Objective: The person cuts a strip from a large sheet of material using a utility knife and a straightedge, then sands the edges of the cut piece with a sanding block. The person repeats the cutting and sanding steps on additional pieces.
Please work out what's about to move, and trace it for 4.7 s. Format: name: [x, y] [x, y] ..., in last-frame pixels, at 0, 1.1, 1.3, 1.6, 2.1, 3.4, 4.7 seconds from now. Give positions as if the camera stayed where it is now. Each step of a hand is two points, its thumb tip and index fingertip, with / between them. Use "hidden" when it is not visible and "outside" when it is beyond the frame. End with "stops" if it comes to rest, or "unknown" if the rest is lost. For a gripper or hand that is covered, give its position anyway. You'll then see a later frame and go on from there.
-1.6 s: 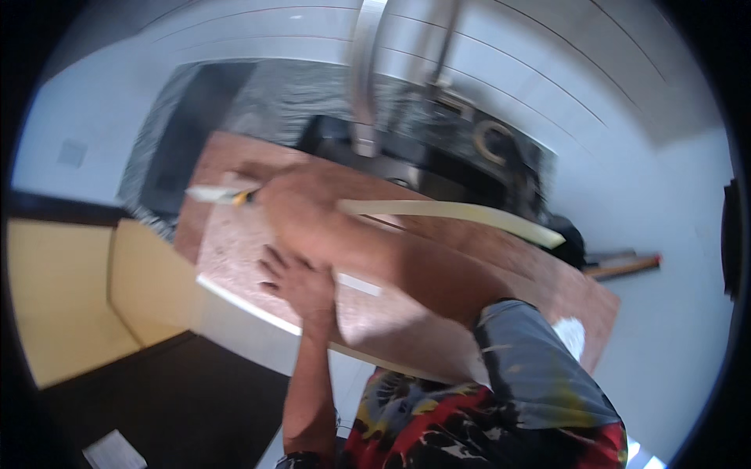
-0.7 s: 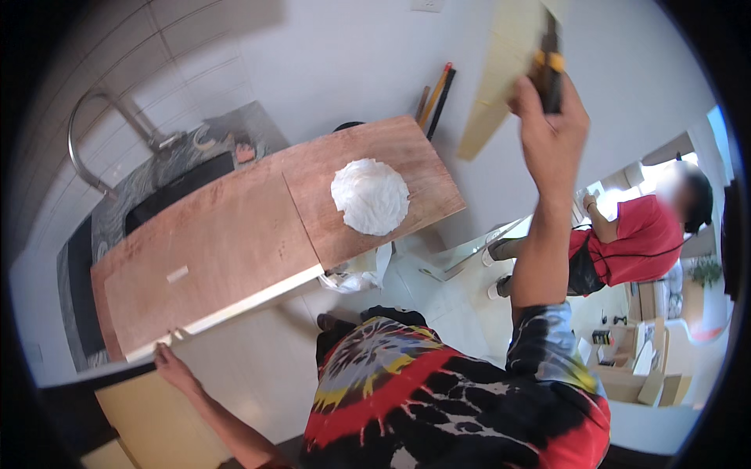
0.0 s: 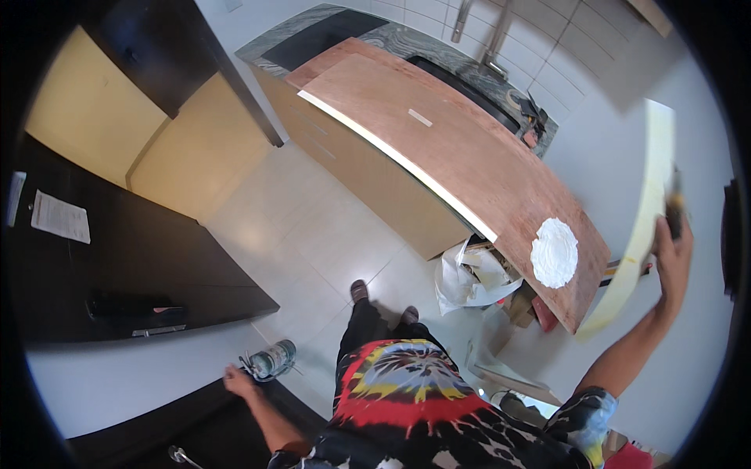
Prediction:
long cream laminate strip: [647, 223] [420, 62] [367, 70] [373, 6] [362, 34] [371, 40] [371, 40]
black and yellow utility knife: [675, 209] [401, 4] [404, 14] [417, 31] [375, 55] [308, 70] [521, 208]
dark door with digital lock: [123, 264] [101, 235] [106, 206] [102, 156] [141, 103] [183, 69] [289, 33]
left hand: [228, 364]/[232, 366] [129, 314]/[135, 316] [138, 285]/[138, 291] [149, 227]/[145, 228] [170, 149]/[165, 149] [193, 46]/[182, 59] [349, 157]/[375, 136]
right hand: [661, 216]/[662, 206] [381, 7]/[392, 17] outside [422, 19]/[419, 20] [374, 48]/[373, 51] [298, 73]/[321, 63] [504, 208]/[524, 213]

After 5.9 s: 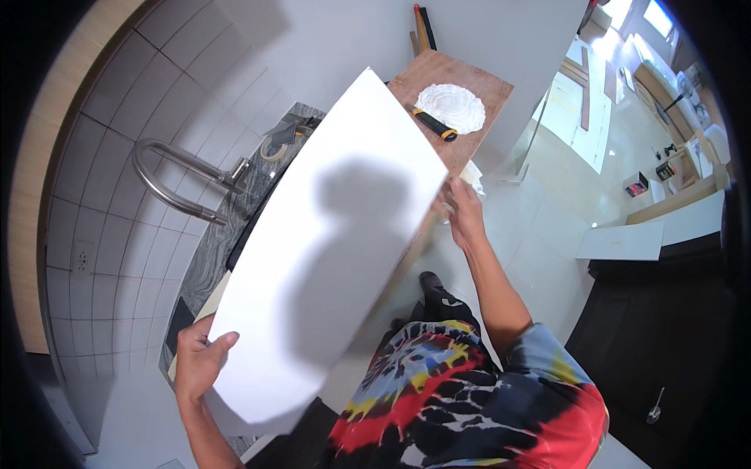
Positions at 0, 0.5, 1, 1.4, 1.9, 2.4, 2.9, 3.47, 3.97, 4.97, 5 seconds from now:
white laminated plywood panel: [323, 252] [367, 266] [365, 263] [353, 267] stops
metal hand plane: [311, 128] [311, 128] [311, 128] [311, 128] [323, 122] [337, 132] [374, 341] [415, 340] [477, 202] [450, 232] [446, 238]
left hand: [236, 337]/[237, 319] [301, 282]/[305, 266] [371, 347]/[355, 322] [369, 357]/[361, 338] [339, 394]/[327, 376] [307, 311]/[268, 287] [361, 360]/[362, 340] [398, 379]/[398, 348] [330, 316]/[312, 281] [336, 314]/[316, 278] [336, 314]/[316, 278]
right hand: [450, 182]/[442, 177] [451, 220]/[453, 217] [441, 244]/[451, 230] [399, 194]/[400, 182] [320, 134]/[331, 120] [350, 122]/[370, 104] [416, 348]/[406, 331] [421, 337]/[405, 326] [491, 180]/[480, 186] [454, 216]/[459, 223] [449, 223]/[453, 229]

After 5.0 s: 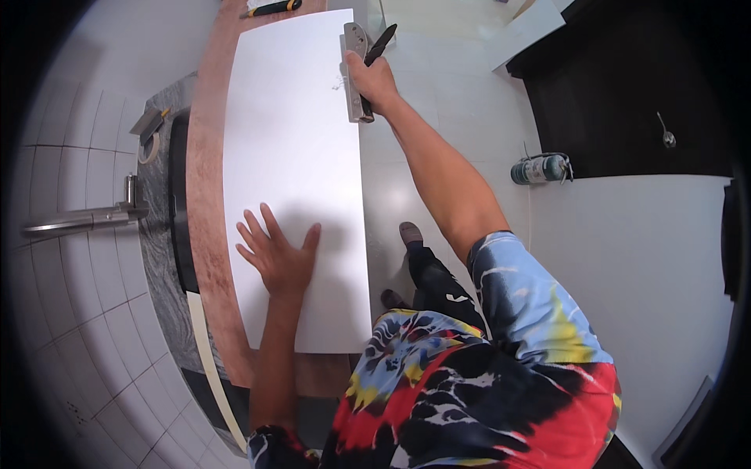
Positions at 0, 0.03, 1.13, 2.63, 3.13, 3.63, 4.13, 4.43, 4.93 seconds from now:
metal hand plane: [358, 73] [358, 80] [378, 331] [358, 100] [367, 233] [383, 327] [405, 327] [408, 317] [418, 157]
left hand: [313, 229]/[263, 207] [313, 229]/[263, 208] [306, 208]/[256, 193] [313, 221]/[262, 203] [310, 210]/[260, 195] [307, 205]/[256, 192] [299, 204]/[253, 192] [332, 245]/[308, 225] [369, 313]/[353, 296]
right hand: [351, 56]/[361, 67] [350, 64]/[360, 74] [364, 331]/[376, 305] [348, 85]/[361, 89] [354, 225]/[373, 206] [365, 331]/[378, 304] [394, 328]/[396, 306] [403, 304]/[399, 300] [403, 168]/[416, 140]

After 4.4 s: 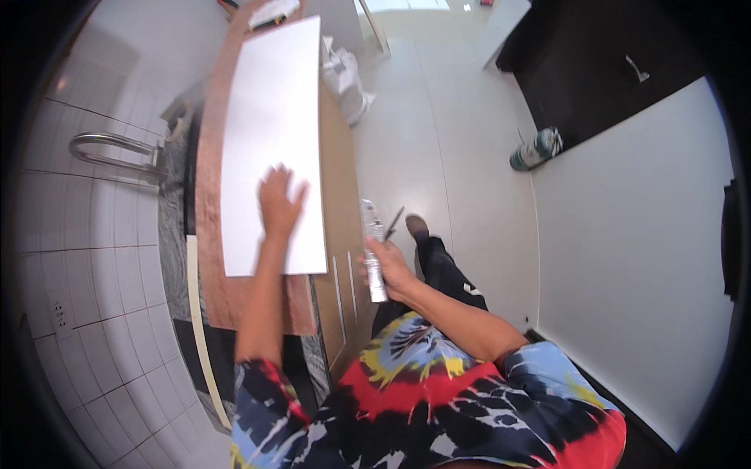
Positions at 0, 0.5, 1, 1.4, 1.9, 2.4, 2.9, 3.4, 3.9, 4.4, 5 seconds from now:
metal hand plane: [374, 250] [366, 97] [236, 37] [201, 77] [187, 94] [195, 80] stops
dark gray sanding block: [178, 106] [178, 106] [178, 106] [178, 106] [178, 106] [169, 101] [157, 95] [357, 102] [325, 132] [323, 67] [321, 84]
left hand: [309, 186]/[291, 170] [340, 250]/[324, 230] [281, 196]/[262, 197] [284, 191]/[264, 194] [290, 189]/[267, 193] [291, 191]/[268, 194] [283, 189]/[261, 190] [294, 159]/[271, 145] [305, 158]/[272, 140] unknown
right hand: [370, 237]/[371, 241] [355, 108]/[370, 93] [252, 43]/[241, 33] [218, 80]/[208, 77] [201, 100]/[197, 89] [176, 129]/[165, 132] [164, 102]/[165, 99] [344, 99]/[353, 91] [310, 138]/[337, 117] [312, 76]/[335, 56] [315, 88]/[334, 65]

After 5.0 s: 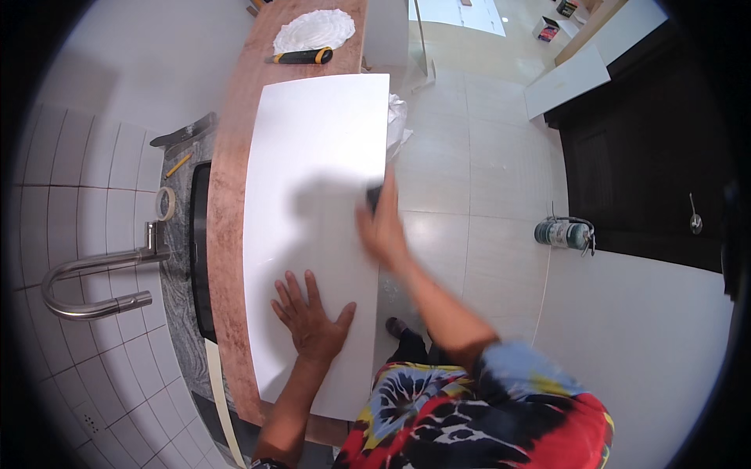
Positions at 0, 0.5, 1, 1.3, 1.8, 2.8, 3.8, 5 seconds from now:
white laminated plywood panel: [313, 234] [313, 234] [313, 234] [313, 234] [313, 234] [313, 234] [313, 234] [324, 224]
dark gray sanding block: [375, 199] [395, 104] [408, 146] [361, 395] [358, 402] [386, 177] outside [342, 15]
right hand: [365, 200]/[395, 163] [377, 120]/[407, 102] [373, 180]/[404, 156] [349, 386]/[379, 360] [347, 392]/[376, 364] [366, 186]/[403, 161] [357, 4]/outside [397, 88]/[387, 90]

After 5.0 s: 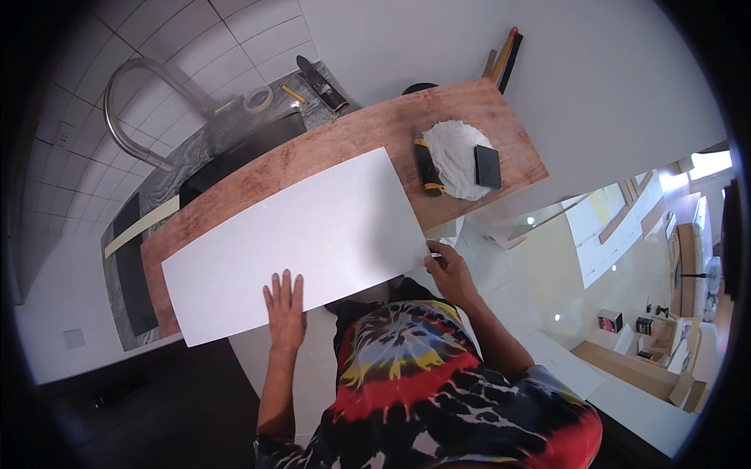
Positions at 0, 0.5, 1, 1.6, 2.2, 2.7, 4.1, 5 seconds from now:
white laminated plywood panel: [303, 246] [300, 242] [281, 217] [348, 268] [301, 264] [270, 281] [221, 268] [220, 259]
left hand: [300, 306]/[303, 275] [257, 301]/[270, 276] [224, 280]/[231, 258] [293, 323]/[310, 306] [260, 292]/[275, 282] [224, 289]/[234, 274] [197, 286]/[206, 286] [228, 295]/[216, 270]
right hand: [431, 255]/[430, 244] [442, 233]/[429, 224] [394, 178]/[382, 168] [510, 291]/[511, 255] [387, 368]/[420, 343] [342, 379]/[353, 359] [276, 359]/[282, 341] [384, 246]/[388, 244]

